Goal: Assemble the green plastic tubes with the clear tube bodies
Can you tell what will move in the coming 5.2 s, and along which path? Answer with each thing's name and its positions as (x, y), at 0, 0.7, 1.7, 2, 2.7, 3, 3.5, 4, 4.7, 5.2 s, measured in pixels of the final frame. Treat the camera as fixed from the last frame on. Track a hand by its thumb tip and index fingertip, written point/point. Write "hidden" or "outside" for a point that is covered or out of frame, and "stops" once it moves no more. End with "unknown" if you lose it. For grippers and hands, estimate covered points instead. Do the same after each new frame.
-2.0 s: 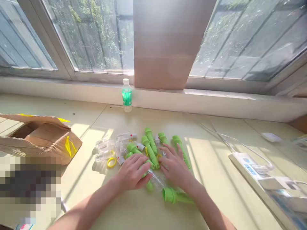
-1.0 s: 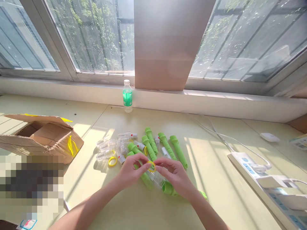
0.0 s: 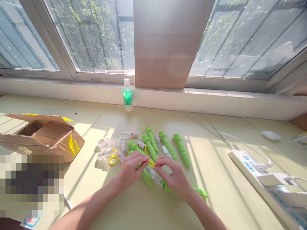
yellow plastic ring: (151, 164) (153, 162) (144, 150) (143, 151) (141, 152) (141, 155) (140, 159) (141, 157) (157, 172) (157, 171)
green plastic tube: (182, 190) (182, 190) (179, 188) (175, 174) (175, 170) (175, 170) (175, 170) (175, 170) (177, 169) (179, 166)
clear plastic tube body: (155, 175) (155, 175) (155, 175) (153, 169) (154, 170) (153, 171) (153, 171) (153, 170) (159, 169) (155, 169)
left hand: (147, 162)/(150, 162) (151, 169)/(153, 167) (145, 156)/(145, 156) (146, 156)/(143, 156) (142, 154)/(140, 150) (141, 156)/(144, 152) (144, 162)/(145, 156) (145, 160)/(145, 152) (155, 177)/(160, 169) (155, 174)/(160, 171)
right hand: (155, 168)/(154, 168) (155, 166)/(154, 168) (181, 187)/(174, 178) (175, 172)/(172, 168) (180, 172)/(173, 169) (179, 172)/(172, 170) (178, 171)/(172, 169) (180, 172)/(173, 171) (183, 173)/(176, 169) (184, 168)/(177, 164)

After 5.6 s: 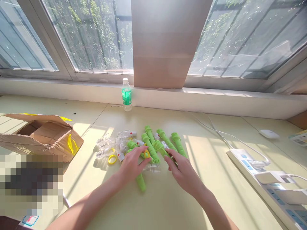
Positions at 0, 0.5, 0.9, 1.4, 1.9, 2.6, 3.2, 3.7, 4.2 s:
yellow plastic ring: (146, 153) (144, 140) (143, 141) (144, 144) (144, 146) (144, 148) stops
green plastic tube: (166, 154) (160, 151) (158, 150) (156, 153) stops
left hand: (148, 159)/(148, 150) (147, 142)/(145, 138) (145, 146)/(144, 139) (144, 147)/(147, 143) (148, 153)/(147, 145) (149, 152)/(144, 149) stops
right hand: (166, 156)/(162, 153) (164, 155)/(160, 147) (163, 155)/(159, 144) (160, 157)/(156, 147) (159, 157)/(154, 148) (158, 158)/(154, 151) stops

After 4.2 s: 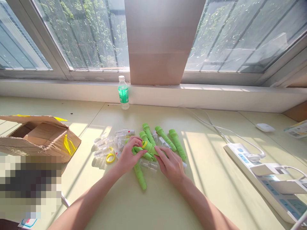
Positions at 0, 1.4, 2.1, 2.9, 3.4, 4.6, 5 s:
right hand: (158, 156)/(154, 148) (158, 156)/(155, 148) (158, 157)/(154, 147) (157, 157)/(153, 148) (156, 157)/(152, 150) (153, 159)/(151, 151) (154, 158)/(149, 156)

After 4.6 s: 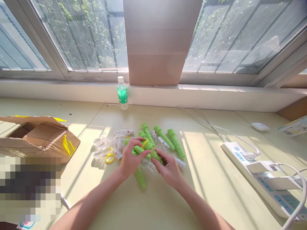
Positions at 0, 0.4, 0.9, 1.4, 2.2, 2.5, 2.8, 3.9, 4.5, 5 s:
left hand: (149, 151)/(142, 148) (149, 151)/(143, 148) (149, 154)/(143, 148) (149, 152)/(144, 149) (151, 155)/(144, 149) (151, 156)/(143, 151) (151, 158)/(144, 151) (147, 154)/(145, 152) stops
right hand: (152, 158)/(150, 151) (153, 157)/(149, 155) (154, 158)/(149, 158) (151, 159)/(153, 150) (154, 157)/(153, 154) (153, 159)/(153, 156) (153, 161)/(153, 159) (153, 158)/(153, 157) (155, 157)/(153, 162) (156, 157)/(154, 165)

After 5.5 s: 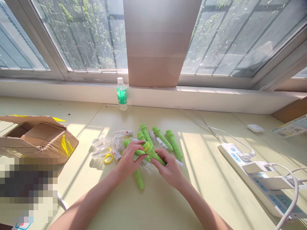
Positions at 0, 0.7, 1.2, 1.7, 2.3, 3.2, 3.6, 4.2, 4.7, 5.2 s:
right hand: (152, 159)/(152, 156) (154, 157)/(150, 158) (154, 157)/(152, 163) (152, 159)/(153, 155) (153, 159)/(151, 158) (153, 158)/(152, 164) (151, 160)/(153, 160) unknown

